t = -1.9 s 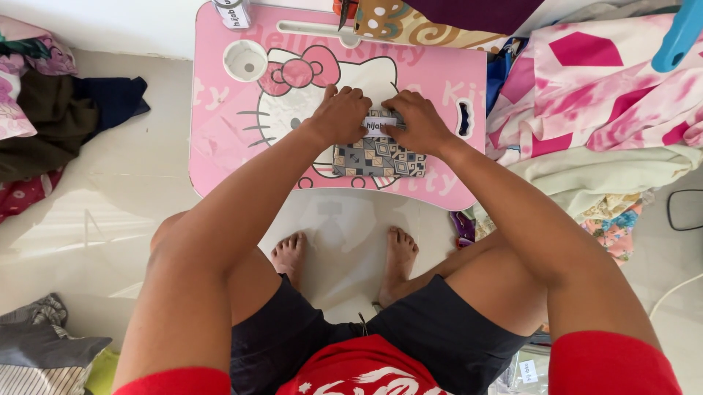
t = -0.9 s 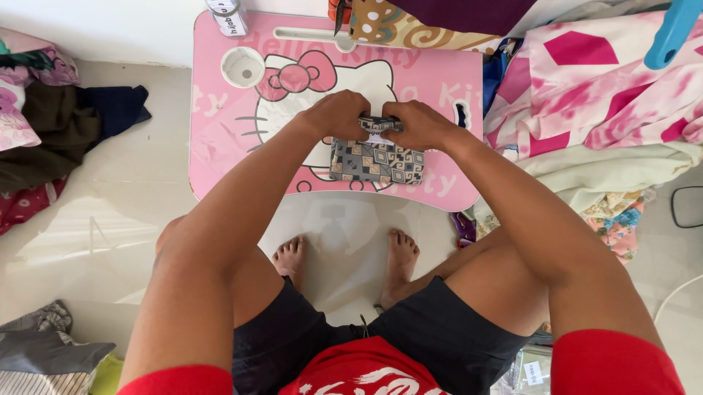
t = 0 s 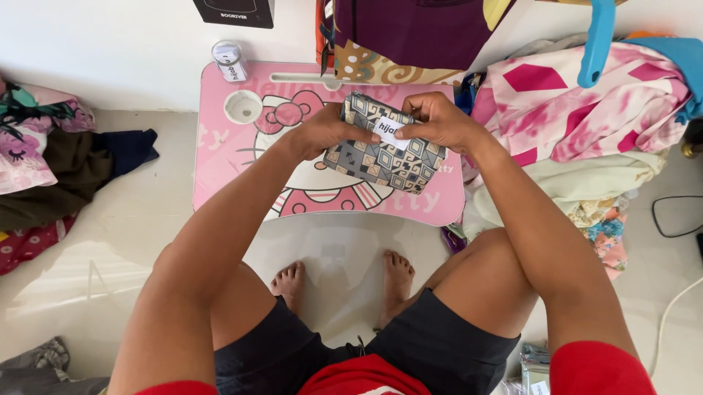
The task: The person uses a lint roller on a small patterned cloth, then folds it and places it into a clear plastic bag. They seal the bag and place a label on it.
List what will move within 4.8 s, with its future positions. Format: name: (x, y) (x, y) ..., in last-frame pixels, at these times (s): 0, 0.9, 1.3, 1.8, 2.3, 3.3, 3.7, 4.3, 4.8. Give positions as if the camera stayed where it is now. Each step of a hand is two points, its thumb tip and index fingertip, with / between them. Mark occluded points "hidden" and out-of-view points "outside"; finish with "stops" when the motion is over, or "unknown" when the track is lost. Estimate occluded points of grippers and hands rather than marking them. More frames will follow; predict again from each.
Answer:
folded grey patterned cloth: (386, 144) (376, 111) (377, 111) (377, 112) (376, 107) (335, 118) (356, 119) (393, 129) (381, 149)
white hijabku label: (392, 132) (374, 92) (374, 91) (374, 93) (371, 106) hidden hidden hidden hidden
left hand: (386, 148)/(381, 126) (363, 106)/(352, 96) (361, 110)/(354, 96) (355, 115)/(350, 96) (338, 111)/(341, 89) (314, 108)/(327, 103) (300, 112)/(301, 108) (305, 161)/(310, 142) (314, 152)/(317, 150)
right hand: (394, 135)/(400, 126) (394, 111)/(398, 92) (396, 108)/(400, 94) (396, 107)/(402, 90) (409, 115)/(411, 89) (372, 153)/(320, 135) (385, 148)/(340, 114) (412, 145)/(375, 113) (397, 158)/(361, 128)

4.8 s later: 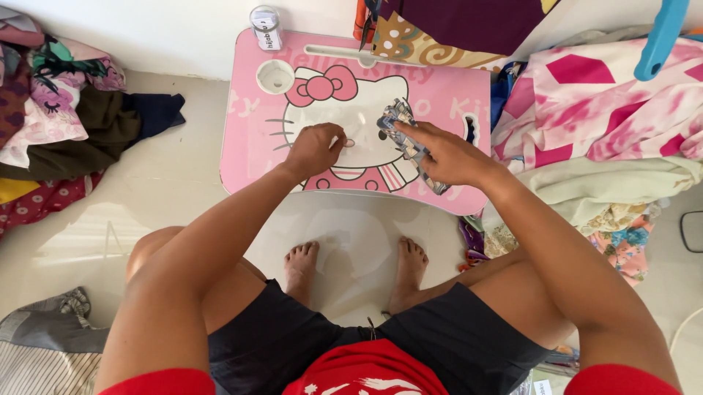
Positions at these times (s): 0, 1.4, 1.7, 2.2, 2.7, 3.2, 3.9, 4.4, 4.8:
folded grey patterned cloth: (413, 146) (409, 158) (405, 160) (405, 147) (413, 143) (401, 146) (378, 146) (379, 118) (373, 116)
clear plastic bag: (337, 121) (357, 118) (359, 119) (358, 115) (357, 107) (329, 101) (292, 105) (341, 97) (353, 99)
left hand: (340, 142)/(343, 140) (365, 128)/(373, 113) (380, 135)/(384, 119) (379, 140)/(389, 122) (384, 133)/(397, 122) (317, 107)/(313, 118) (352, 117)/(330, 106) (379, 132)/(366, 115) (375, 126)/(368, 117)
right hand: (430, 157)/(394, 122) (422, 168)/(388, 130) (417, 173)/(382, 146) (426, 165)/(388, 150) (430, 159)/(404, 109) (420, 154)/(397, 105) (411, 172)/(400, 145) (405, 149)/(419, 132) (396, 149)/(413, 118)

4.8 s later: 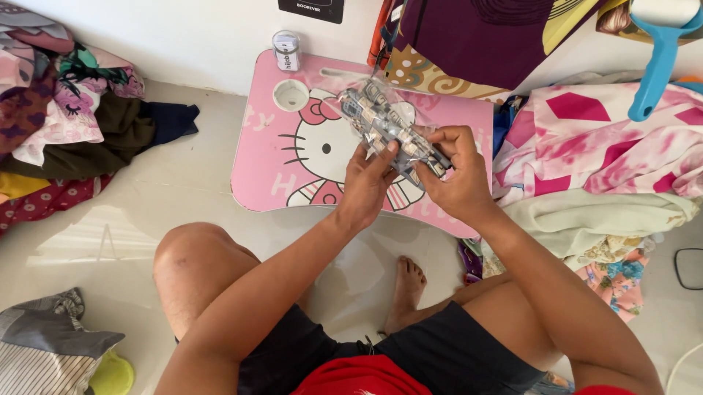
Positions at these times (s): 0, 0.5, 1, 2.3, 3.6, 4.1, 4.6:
folded grey patterned cloth: (393, 132) (382, 126) (384, 120) (382, 125) (386, 115) (382, 107) (374, 98)
clear plastic bag: (376, 115) (363, 115) (375, 116) (377, 119) (385, 112) (386, 105) (384, 101)
left hand: (394, 140)/(386, 133) (368, 119)/(361, 120) (390, 126)/(387, 132) (393, 122)/(385, 139) (359, 117)/(379, 116) (322, 84)/(374, 75) (339, 89)/(377, 75)
right hand: (413, 162)/(431, 135) (404, 165)/(448, 106) (421, 149)/(446, 104) (423, 149)/(465, 95) (426, 143)/(473, 92) (417, 140)/(475, 84) (409, 138)/(472, 84)

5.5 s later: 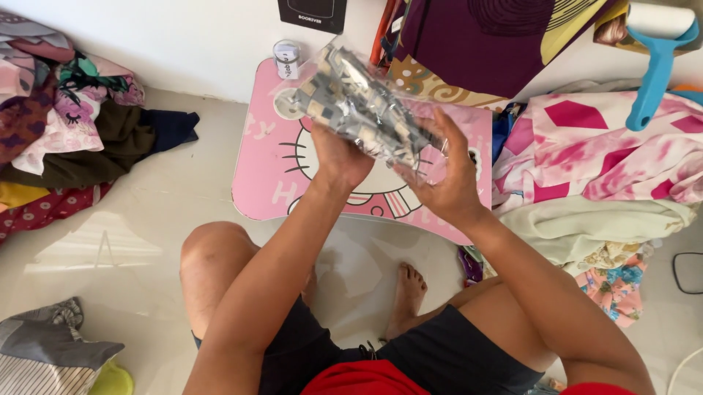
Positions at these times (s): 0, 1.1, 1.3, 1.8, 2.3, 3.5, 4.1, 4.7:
folded grey patterned cloth: (362, 106) (361, 113) (359, 113) (359, 117) (351, 111) (385, 110) (382, 117) (382, 142)
white hijabku label: hidden (352, 126) (350, 123) (351, 126) (368, 131) (394, 147) (371, 145) (351, 144)
clear plastic bag: (367, 110) (370, 122) (368, 121) (369, 128) (361, 118) (394, 121) (391, 134) (390, 148)
left hand: (333, 94)/(367, 76) (322, 104)/(362, 91) (320, 100)/(361, 88) (323, 101)/(365, 93) (314, 91)/(360, 87) (327, 96)/(378, 101) (333, 93)/(386, 102) (425, 149)/(387, 103)
right hand: (399, 161)/(443, 106) (400, 177)/(372, 160) (396, 176)/(372, 152) (383, 205)/(371, 154) (396, 173)/(374, 143) (389, 174)/(370, 138) (377, 182)/(367, 132) (429, 152)/(416, 149)

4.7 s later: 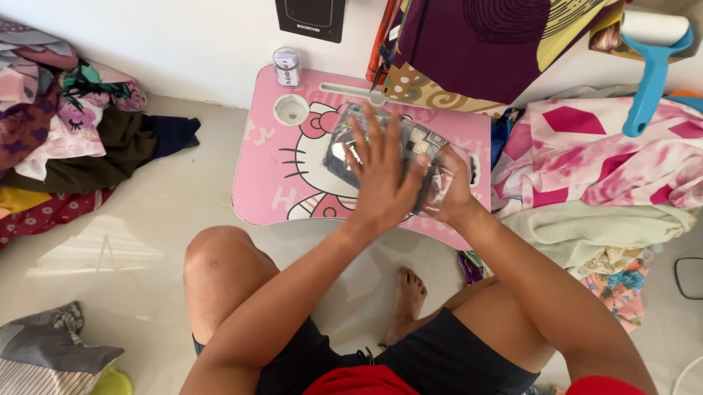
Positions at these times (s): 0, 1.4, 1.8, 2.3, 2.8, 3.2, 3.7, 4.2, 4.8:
folded grey patterned cloth: (384, 151) (384, 153) (379, 145) (371, 139) (339, 114) (330, 106) (333, 107) (347, 111) (343, 107)
white hijabku label: (354, 153) hidden (387, 159) (368, 140) (341, 113) (340, 111) (346, 113) (346, 111) (338, 106)
clear plastic bag: (392, 157) (393, 166) (389, 160) (382, 151) (350, 122) (345, 119) (348, 119) (365, 122) (364, 115)
left hand: (427, 159)/(389, 113) (337, 117)/(376, 124) (330, 119)/(367, 119) (324, 116)/(355, 112) (300, 118)/(319, 104) (296, 115)/(312, 99) (300, 116)/(314, 101) (302, 115)/(324, 100) (298, 117)/(318, 99)
right hand: (431, 161)/(418, 157) (387, 209)/(360, 164) (391, 205)/(397, 184) (396, 205)/(381, 179) (406, 173)/(407, 171) (410, 166)/(412, 171) (419, 171)/(420, 159) (429, 153)/(453, 115) (410, 194)/(398, 164)

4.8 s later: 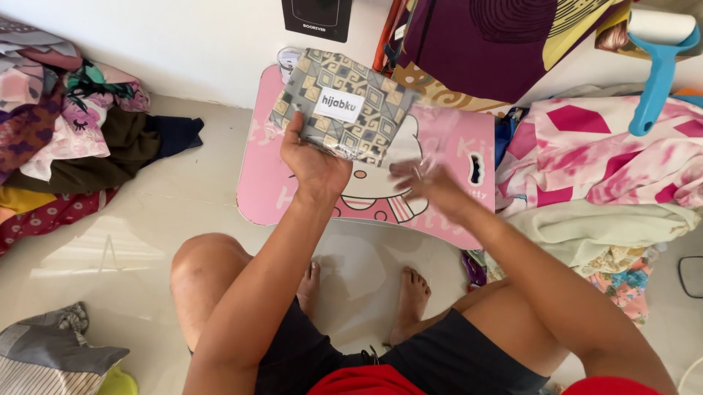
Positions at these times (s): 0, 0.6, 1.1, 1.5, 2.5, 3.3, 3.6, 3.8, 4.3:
folded grey patterned cloth: (343, 105) (378, 111) (409, 168) (401, 170) (387, 168) stops
white hijabku label: (338, 104) (372, 111) (405, 179) (395, 183) (380, 181) (379, 186) (378, 186) (377, 186) (378, 180)
clear plastic bag: (364, 113) (403, 106) (417, 148) (405, 156) (393, 150) (393, 151) (393, 152) (394, 149) (395, 145)
left hand: (298, 116)/(318, 97) (342, 126)/(356, 112) (407, 201)/(382, 163) (394, 163)/(381, 147) (371, 144)/(369, 134) (363, 144)/(359, 126) (360, 141)/(359, 132) (357, 137)/(355, 131) (358, 125)/(356, 126)
right hand: (410, 191)/(399, 162) (409, 134)/(410, 124) (436, 161)/(431, 150) (423, 169)/(418, 146) (428, 150)/(428, 145) (432, 146)/(433, 138) (433, 146)/(435, 143) stops

